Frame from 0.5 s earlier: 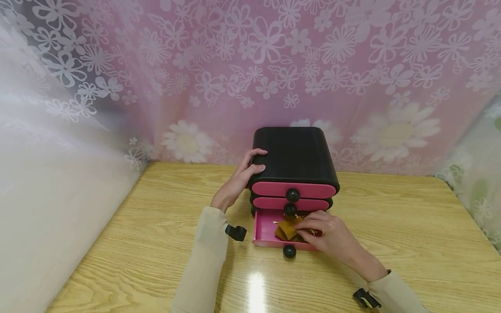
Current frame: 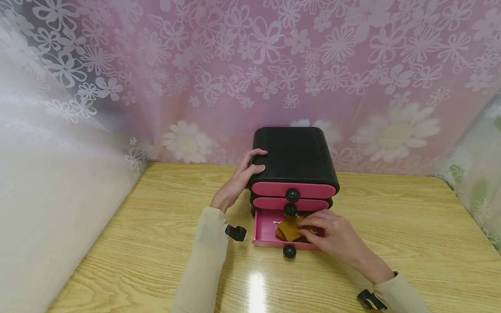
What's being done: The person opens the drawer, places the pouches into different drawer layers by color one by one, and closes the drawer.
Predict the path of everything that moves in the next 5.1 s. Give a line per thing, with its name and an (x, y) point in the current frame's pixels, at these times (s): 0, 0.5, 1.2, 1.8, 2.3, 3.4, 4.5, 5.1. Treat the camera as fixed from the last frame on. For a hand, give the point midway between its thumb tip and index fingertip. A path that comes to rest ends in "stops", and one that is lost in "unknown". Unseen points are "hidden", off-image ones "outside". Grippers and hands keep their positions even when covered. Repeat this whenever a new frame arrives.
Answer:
pink drawer with black knob: (288, 243) (288, 243) (288, 243) (288, 243) (288, 243) (288, 234) (287, 224) (287, 218)
right hand: (305, 230) (302, 234) (305, 237) (303, 258) (296, 256) (296, 244) (296, 232) (296, 226)

